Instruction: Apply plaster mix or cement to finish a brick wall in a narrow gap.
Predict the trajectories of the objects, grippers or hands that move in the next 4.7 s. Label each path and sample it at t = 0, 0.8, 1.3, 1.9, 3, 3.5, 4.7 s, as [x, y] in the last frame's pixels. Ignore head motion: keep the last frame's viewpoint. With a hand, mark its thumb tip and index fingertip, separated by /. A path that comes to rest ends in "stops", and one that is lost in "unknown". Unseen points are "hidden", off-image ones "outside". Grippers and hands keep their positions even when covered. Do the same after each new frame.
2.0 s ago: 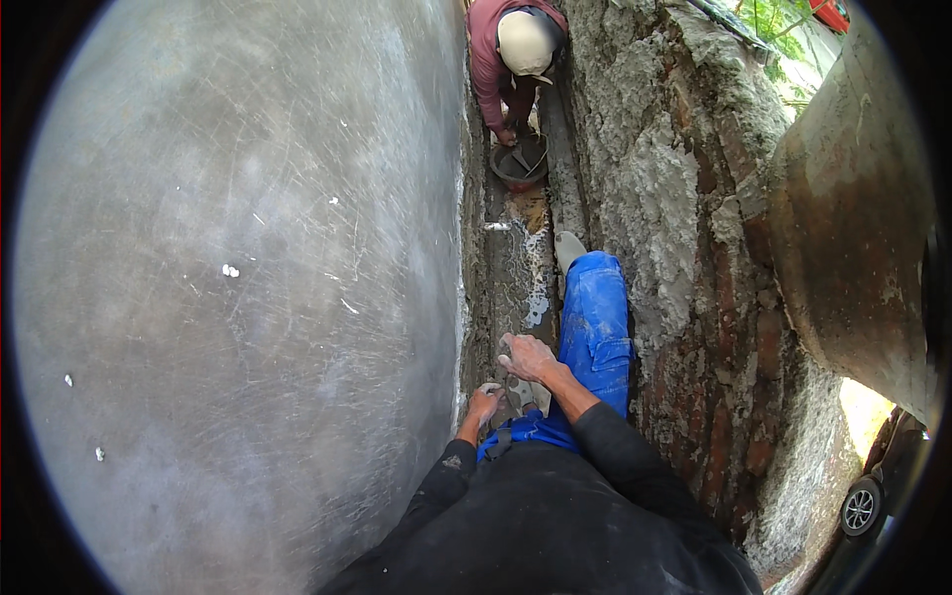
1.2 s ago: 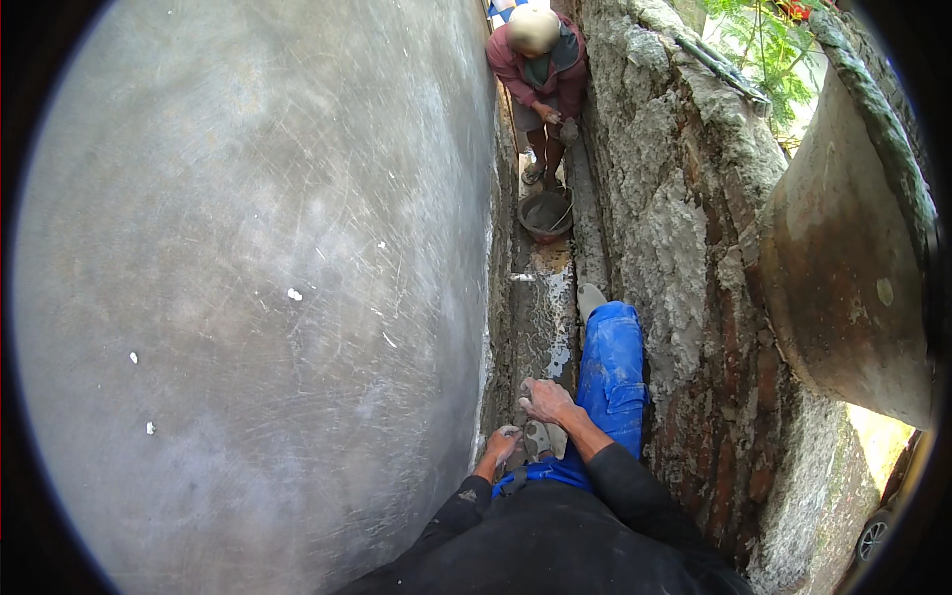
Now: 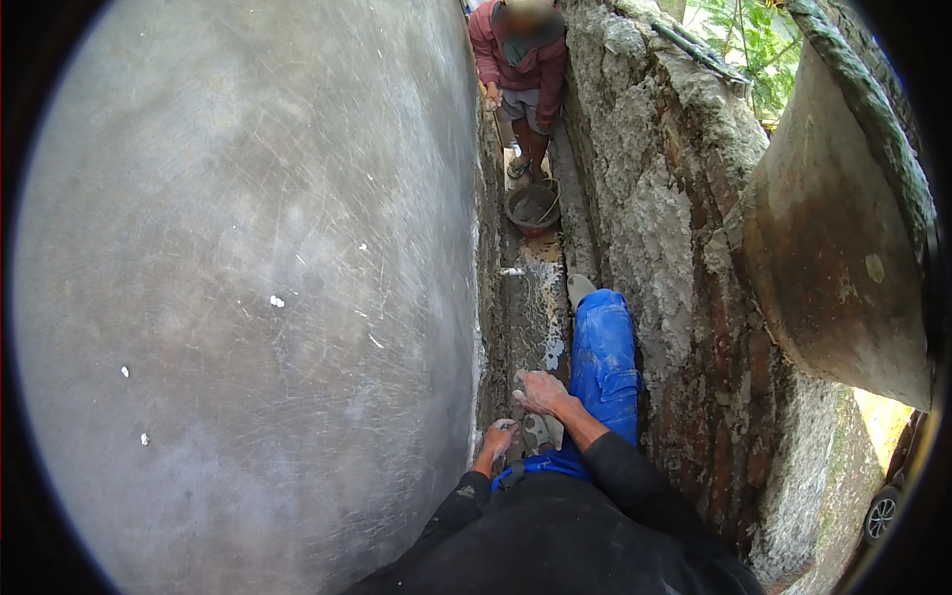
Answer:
left hand: [517, 425]/[517, 422] [517, 426]/[516, 422] [519, 428]/[518, 425] [526, 447]/[523, 443] [523, 430]/[523, 426] stops
right hand: [516, 393]/[521, 379] [516, 393]/[522, 378] [517, 395]/[521, 380] [509, 421]/[514, 406] [518, 398]/[523, 384] stops

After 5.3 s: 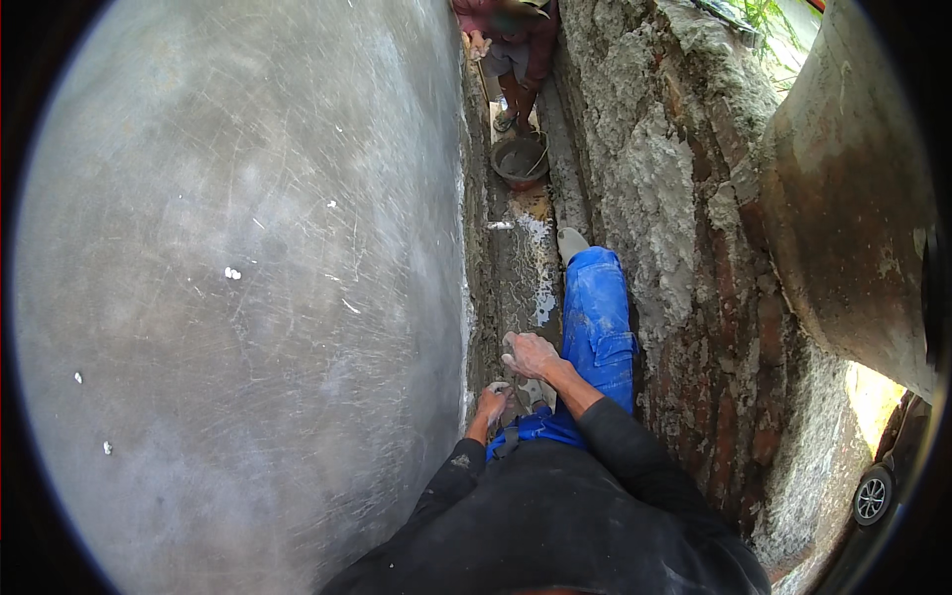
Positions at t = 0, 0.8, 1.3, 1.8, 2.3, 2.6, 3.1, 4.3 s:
left hand: [511, 387]/[510, 384] [511, 389]/[510, 385] [511, 389]/[510, 386] [511, 385]/[510, 383] [512, 386]/[512, 384] [511, 388]/[511, 385] [512, 387]/[511, 384] [498, 334]/[531, 324]
right hand: [505, 357]/[511, 341] [503, 360]/[509, 345] [503, 360]/[507, 346] [502, 357]/[507, 343] [506, 356]/[511, 342] [504, 358]/[509, 342] [505, 356]/[510, 341] [489, 369]/[506, 356]

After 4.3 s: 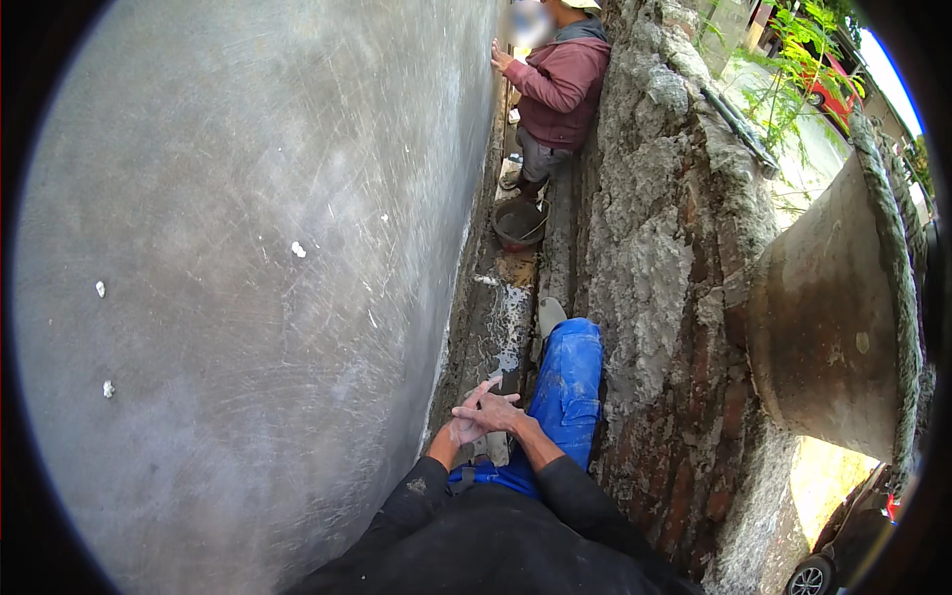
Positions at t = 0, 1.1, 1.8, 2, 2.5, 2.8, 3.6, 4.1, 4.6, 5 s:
left hand: [474, 380]/[505, 378] [467, 378]/[499, 381] [466, 383]/[491, 385] [461, 408]/[465, 412] [470, 426]/[470, 424] stops

